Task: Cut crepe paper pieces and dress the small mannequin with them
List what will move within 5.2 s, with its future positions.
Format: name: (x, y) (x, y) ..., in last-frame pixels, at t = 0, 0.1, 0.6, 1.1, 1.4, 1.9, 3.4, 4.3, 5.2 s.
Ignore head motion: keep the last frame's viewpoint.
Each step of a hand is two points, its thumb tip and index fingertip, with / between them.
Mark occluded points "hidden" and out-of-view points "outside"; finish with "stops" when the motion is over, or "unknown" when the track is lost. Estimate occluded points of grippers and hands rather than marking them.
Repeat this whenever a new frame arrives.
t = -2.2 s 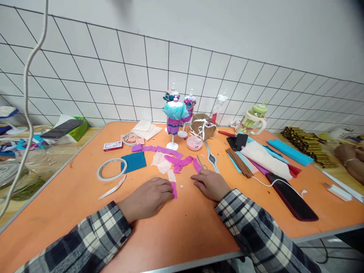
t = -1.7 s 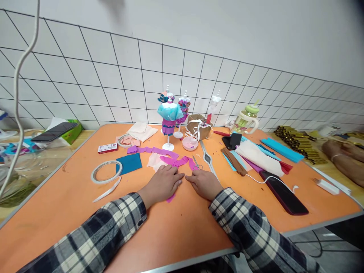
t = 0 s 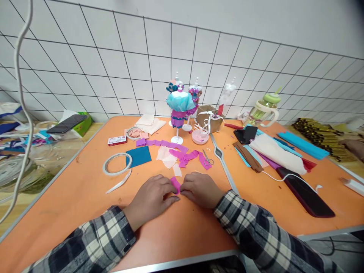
left hand: (178, 197)/(176, 195) (178, 194)/(176, 195) (174, 184)/(174, 183) (173, 186)/(173, 188) (173, 186)/(173, 186) (173, 185)/(173, 187) (174, 185)/(173, 186) (175, 186)/(175, 187) (174, 187)/(176, 187)
right hand: (182, 191)/(183, 191) (181, 192)/(183, 192) (176, 182)/(178, 183) (177, 187)/(179, 184) (176, 185)/(179, 186) (177, 185)/(179, 185) (178, 183)/(180, 184) (179, 183)/(180, 185) (193, 172)/(191, 174)

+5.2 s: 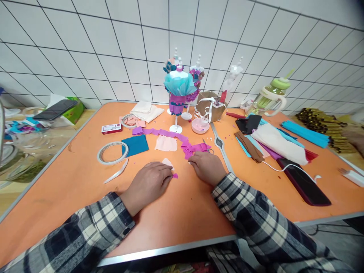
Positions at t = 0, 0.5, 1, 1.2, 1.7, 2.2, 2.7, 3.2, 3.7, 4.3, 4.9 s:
small pale pink crepe paper strip: (167, 163) (169, 159) (170, 160) (169, 160) (169, 161) (171, 164) (171, 166) stops
right hand: (191, 162)/(189, 163) (182, 172)/(176, 171) (190, 161)/(184, 158) (194, 157)/(185, 150) (181, 171)/(174, 171) (179, 173)/(173, 173) (179, 174)/(175, 173) (174, 171)/(174, 173) (174, 172)/(172, 171) (182, 169)/(176, 170) (174, 174)/(176, 174)

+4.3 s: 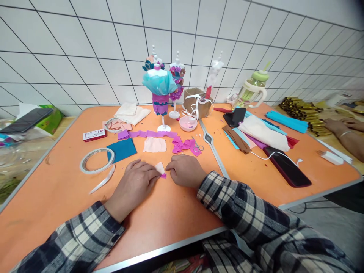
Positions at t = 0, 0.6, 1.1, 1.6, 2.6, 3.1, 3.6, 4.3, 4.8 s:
right hand: (172, 169)/(167, 171) (164, 175)/(166, 175) stops

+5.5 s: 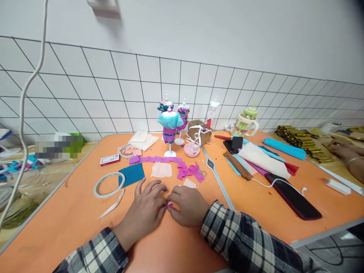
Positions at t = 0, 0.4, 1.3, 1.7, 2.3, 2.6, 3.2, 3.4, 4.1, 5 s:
small magenta crepe paper strip: (169, 206) (167, 206) (168, 207) (165, 196) (165, 196) (173, 209) (168, 189) (170, 188) (172, 186) (175, 194)
small pale pink crepe paper strip: hidden hidden hidden (167, 194) (168, 194) (176, 206) hidden hidden hidden hidden
pale pink crepe paper square: (189, 184) (189, 184) (189, 184) (189, 184) (189, 184) (189, 184) (168, 179) stops
thin wooden matchstick: hidden hidden hidden (161, 200) (161, 200) hidden hidden hidden (171, 192) (173, 197)
left hand: (165, 204)/(167, 208) (165, 204)/(166, 209) (164, 205)/(167, 211) (164, 197)/(164, 201) (164, 196)/(163, 201) (170, 207)/(172, 211) (166, 191)/(167, 192) (166, 189)/(166, 190) (168, 190)/(170, 191) (169, 195)/(173, 197)
right hand: (169, 208)/(170, 202) (169, 206)/(172, 205) (169, 207)/(172, 206) (184, 183)/(181, 176) (202, 184)/(201, 184) (198, 187)/(197, 187) (202, 182)/(199, 184) (202, 184)/(197, 184) (172, 197)/(176, 201) (172, 197)/(178, 203)

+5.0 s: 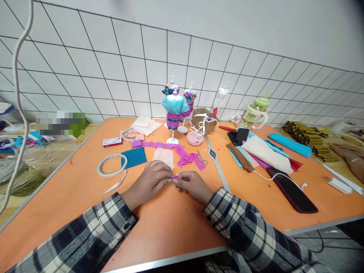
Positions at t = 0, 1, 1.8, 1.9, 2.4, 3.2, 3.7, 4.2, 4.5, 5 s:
small magenta crepe paper strip: (175, 178) (174, 174) (177, 184) (176, 185) (179, 185) (177, 177) (180, 179) (178, 176) (177, 177) (177, 180)
left hand: (170, 178)/(173, 181) (173, 175)/(172, 180) (174, 184)/(175, 187) (174, 184)/(175, 187) (174, 185)/(175, 185) (176, 179)/(179, 179) (179, 184)/(181, 185) (174, 176)/(178, 179) (179, 180)/(177, 180) (178, 181)/(182, 180)
right hand: (173, 181)/(177, 187) (172, 179)/(175, 185) (178, 185)/(175, 183) (177, 186)/(174, 185) (180, 186)/(179, 186) (178, 181)/(176, 179) (179, 180)/(177, 178) (177, 178)/(177, 176) (178, 177)/(177, 176) (178, 180)/(175, 175)

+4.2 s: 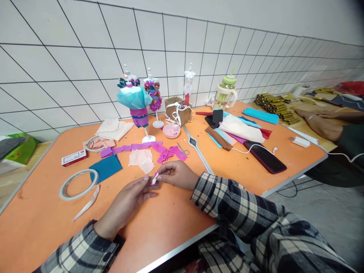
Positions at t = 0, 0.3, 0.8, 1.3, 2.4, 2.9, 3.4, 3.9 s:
small magenta crepe paper strip: (156, 177) (155, 178) (155, 181) (156, 179) (154, 181) (155, 181) (151, 183) (151, 185)
left hand: (150, 178)/(157, 180) (156, 181)/(156, 181) (156, 182)/(162, 180) (155, 183)/(157, 184) (156, 185)/(159, 187) (153, 183)/(155, 179) (152, 180)/(151, 185) (149, 180)/(149, 184)

